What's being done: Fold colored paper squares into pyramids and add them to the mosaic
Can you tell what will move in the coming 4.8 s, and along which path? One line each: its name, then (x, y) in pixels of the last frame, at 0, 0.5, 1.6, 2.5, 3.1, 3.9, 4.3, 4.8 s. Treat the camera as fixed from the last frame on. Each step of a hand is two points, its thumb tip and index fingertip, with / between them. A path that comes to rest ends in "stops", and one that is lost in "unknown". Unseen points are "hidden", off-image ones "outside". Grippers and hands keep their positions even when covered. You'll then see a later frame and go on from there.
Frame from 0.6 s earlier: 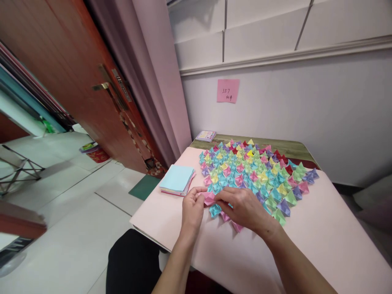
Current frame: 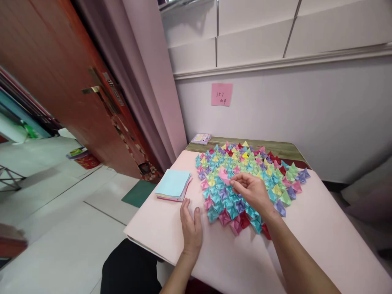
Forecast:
pink folded paper pyramid: (224, 176) (217, 153) (204, 150) hidden hidden hidden hidden hidden
light blue origami paper: (173, 183) (173, 183) (173, 183) (174, 181) (170, 181) (216, 176) (211, 184) (217, 198)
left hand: (196, 209)/(190, 200) (195, 210)/(190, 200) (198, 213)/(195, 202) (187, 192)/(182, 187) (173, 186)/(175, 190) (186, 182)/(188, 175) (204, 192)/(199, 186) (195, 200)/(199, 195)
right hand: (230, 182)/(231, 183) (215, 153)/(217, 155) (203, 145)/(206, 146) (260, 164)/(261, 161) (254, 164)/(253, 162) (229, 175)/(223, 165) (224, 181)/(218, 171) (229, 184)/(224, 182)

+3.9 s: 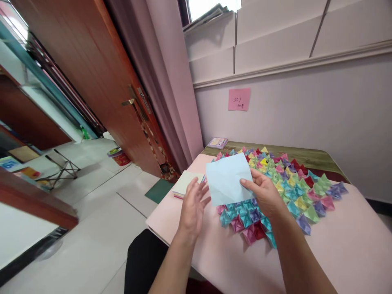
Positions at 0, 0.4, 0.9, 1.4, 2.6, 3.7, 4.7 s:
light blue origami paper: (229, 180) (224, 188) (230, 202) (226, 198) (224, 201) (227, 180) (226, 180)
left hand: (200, 183)/(202, 176) (216, 194)/(212, 188) (207, 200)/(211, 196) (211, 196)/(207, 186) (215, 195)/(211, 186) (226, 180)/(224, 178) (234, 186)/(228, 181)
right hand: (241, 180)/(237, 169) (236, 186)/(232, 175) (242, 189)/(237, 187) (248, 175)/(232, 178) (229, 198)/(231, 200) (248, 188)/(240, 186) (240, 185)/(240, 176)

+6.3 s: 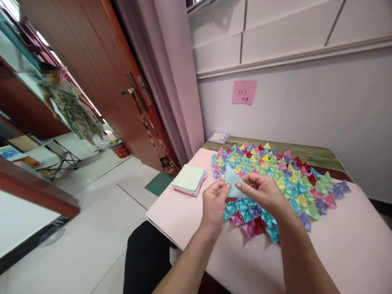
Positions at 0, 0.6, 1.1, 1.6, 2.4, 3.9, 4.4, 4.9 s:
light blue origami paper: (233, 183) (237, 187) (238, 178) (234, 174) (241, 172) (208, 179) (215, 180) (222, 185)
left hand: (233, 183)/(234, 185) (238, 190)/(224, 176) (226, 186)/(223, 176) (229, 194)/(230, 183) (232, 192)/(225, 190) (219, 180)/(220, 179) (227, 186)/(231, 185) (220, 183)/(223, 184)
right hand: (235, 187)/(239, 188) (238, 185)/(241, 183) (243, 175)/(247, 179) (254, 175)/(260, 152) (243, 187)/(247, 187) (236, 183)/(227, 177) (234, 186)/(238, 185) (231, 187)/(235, 193)

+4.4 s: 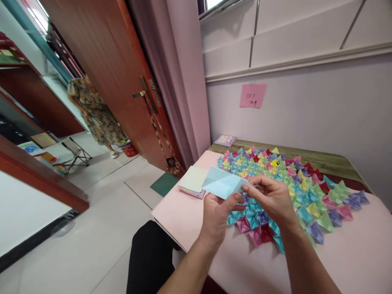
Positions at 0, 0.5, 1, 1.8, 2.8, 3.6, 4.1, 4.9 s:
light blue origami paper: (224, 183) (230, 188) (232, 192) (246, 203) (234, 189) (241, 194) (237, 191) (234, 193)
left hand: (236, 189)/(239, 188) (229, 186)/(231, 187) (226, 184)/(226, 184) (246, 200)/(243, 205) (234, 195)/(231, 190) (242, 200)/(240, 201) (237, 199)/(234, 199) (228, 206)/(233, 192)
right hand: (242, 190)/(247, 189) (239, 191)/(243, 197) (237, 194)/(242, 201) (238, 196)/(242, 194) (242, 201)/(241, 187) (240, 199)/(246, 196) (238, 202)/(239, 197) (231, 200)/(235, 209)

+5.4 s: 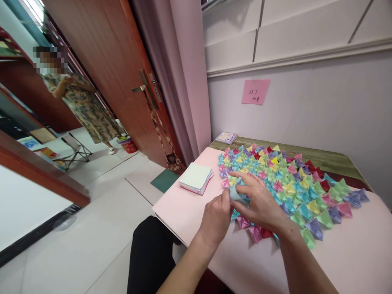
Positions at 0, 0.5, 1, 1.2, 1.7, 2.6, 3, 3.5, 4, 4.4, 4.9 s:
light blue origami paper: (236, 193) (232, 186) (232, 184) (231, 183) (231, 185) (234, 184) (231, 189) (226, 185) (233, 192) (239, 198) (235, 196)
left hand: (227, 204)/(231, 193) (239, 194)/(245, 208) (236, 191)/(233, 188) (237, 191)/(233, 186) (232, 189)/(234, 183) (233, 195)/(227, 176) (231, 193)/(231, 191) (233, 190)/(224, 184) (230, 198)/(229, 182) (239, 202)/(237, 194) (238, 198)/(234, 201)
right hand: (234, 201)/(239, 205) (239, 191)/(239, 176) (237, 190)/(235, 170) (239, 188)/(235, 176) (239, 191)/(236, 196) (239, 193)/(237, 182) (238, 189)/(236, 187) (239, 186)/(232, 180) (234, 196)/(234, 195) (240, 199)/(244, 206) (239, 196)/(242, 201)

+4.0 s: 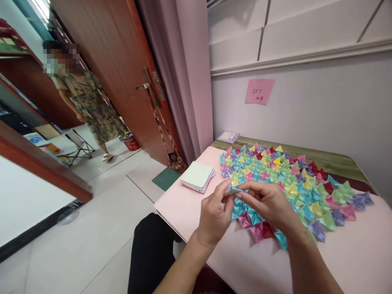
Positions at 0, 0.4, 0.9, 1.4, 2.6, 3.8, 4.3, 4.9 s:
light blue origami paper: (235, 191) (241, 197) (237, 195) (231, 186) (231, 186) (227, 187) (231, 188) (231, 191)
left hand: (233, 197)/(231, 181) (242, 201)/(239, 192) (240, 196)/(236, 200) (239, 192)/(233, 190) (231, 184)/(234, 191) (236, 189)/(237, 191) (236, 192)/(233, 191) (230, 188)/(230, 193)
right hand: (236, 195)/(236, 194) (243, 198)/(246, 205) (242, 195)/(244, 200) (235, 189)/(235, 186) (240, 197)/(237, 188) (234, 188)/(228, 182) (238, 187)/(236, 191) (236, 187)/(234, 187)

